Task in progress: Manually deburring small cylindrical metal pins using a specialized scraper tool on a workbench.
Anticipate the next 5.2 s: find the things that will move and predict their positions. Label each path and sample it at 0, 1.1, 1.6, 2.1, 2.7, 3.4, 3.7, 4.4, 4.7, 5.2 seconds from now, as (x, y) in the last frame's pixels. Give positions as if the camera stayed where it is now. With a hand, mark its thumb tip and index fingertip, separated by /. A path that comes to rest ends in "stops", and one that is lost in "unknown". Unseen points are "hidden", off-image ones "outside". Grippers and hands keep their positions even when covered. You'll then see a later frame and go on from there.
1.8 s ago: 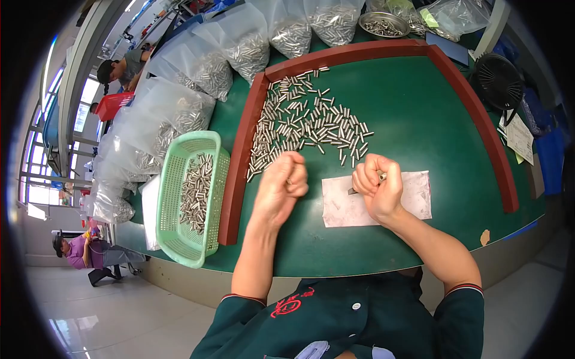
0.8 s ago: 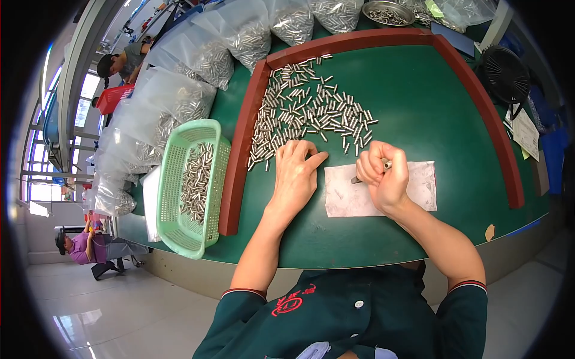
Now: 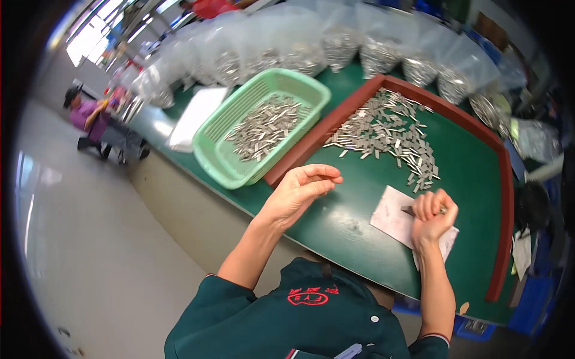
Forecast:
small metal pin: hidden hidden hidden hidden (408, 184) (399, 187) (401, 190) (403, 195) (400, 181) hidden
left hand: (326, 184)/(332, 175) (214, 223)/(214, 207) (207, 216)/(206, 208) (396, 186)/(395, 182) (402, 185)/(401, 181) (395, 186)/(399, 185) (397, 190)/(400, 187) (397, 196)/(404, 194) (398, 177)/(404, 179) (391, 166)/(386, 166)

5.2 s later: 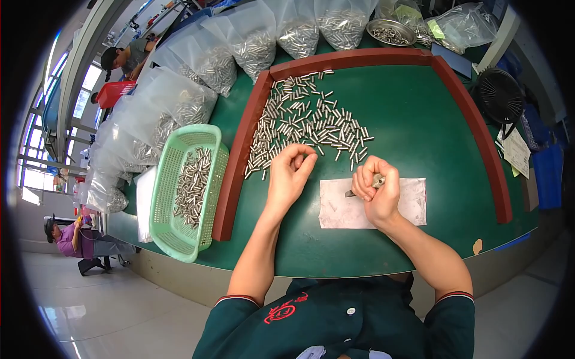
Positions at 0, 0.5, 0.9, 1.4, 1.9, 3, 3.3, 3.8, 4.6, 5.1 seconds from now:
small metal pin: (320, 150) (321, 148) (315, 159) (320, 168) (336, 179) (340, 198) stops
left hand: (312, 157)/(309, 160) (316, 153)/(313, 155) (308, 161)/(313, 156) (313, 166)/(319, 164) (330, 177)/(333, 178) (334, 200)/(329, 200) (335, 200)/(330, 200) (335, 201)/(329, 200) (335, 201)/(329, 200) (336, 194)/(329, 194)

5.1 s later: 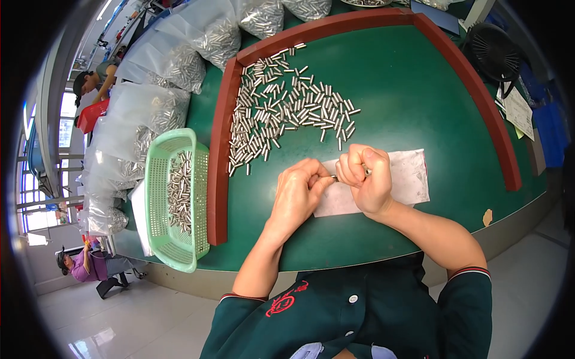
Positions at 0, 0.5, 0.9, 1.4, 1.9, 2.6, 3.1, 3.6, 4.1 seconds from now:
small metal pin: (332, 178) (317, 168) (312, 157) hidden hidden hidden hidden hidden hidden
small metal pin: hidden hidden hidden hidden hidden hidden (320, 140) (317, 136) (306, 141)
left hand: (328, 178)/(320, 178) (314, 170)/(317, 165) (301, 152)/(316, 155) (314, 141)/(320, 135) (319, 170)/(320, 166) (305, 157)/(316, 153) (307, 155)/(306, 156) (312, 136)/(307, 133) (296, 137)/(306, 136)

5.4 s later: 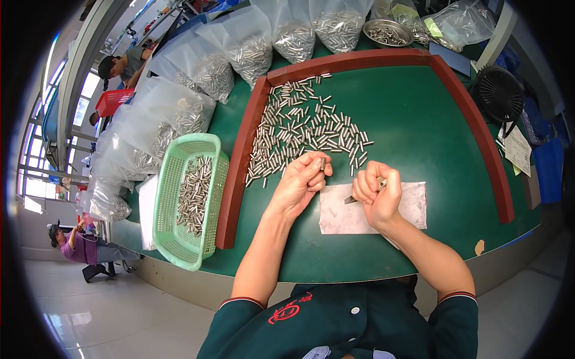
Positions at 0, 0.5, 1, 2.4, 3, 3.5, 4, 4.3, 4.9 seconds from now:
small metal pin: hidden hidden hidden (330, 175) (322, 165) hidden hidden hidden hidden
left hand: (317, 159)/(325, 160) (317, 158)/(324, 163) (313, 151)/(320, 171) (323, 171)/(325, 171) (316, 158)/(329, 163) (333, 156)/(331, 152) (318, 163)/(323, 161) (317, 160)/(325, 162) (301, 146)/(310, 161)

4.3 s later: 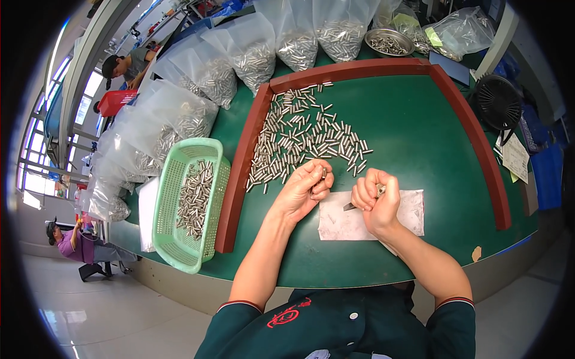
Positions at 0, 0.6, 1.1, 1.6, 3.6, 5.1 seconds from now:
small metal pin: hidden hidden hidden (326, 169) (335, 201) hidden
left hand: (317, 167)/(325, 169) (302, 153)/(311, 168) (323, 166)/(318, 166) (318, 169)/(323, 167) (335, 204)/(328, 202) (296, 157)/(305, 173)

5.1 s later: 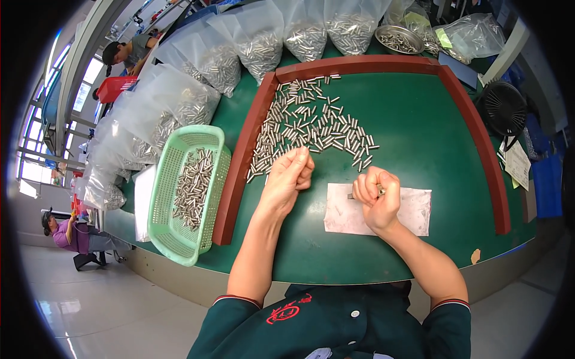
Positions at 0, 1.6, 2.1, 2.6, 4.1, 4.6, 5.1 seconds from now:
small metal pin: hidden hidden hidden hidden (324, 168) (324, 165) (335, 176)
left hand: (302, 149)/(310, 165) (328, 166)/(335, 167) (311, 151)/(318, 165) (320, 155)/(317, 150) (319, 162)/(328, 167) (318, 159)/(327, 166) (329, 167)/(334, 178)

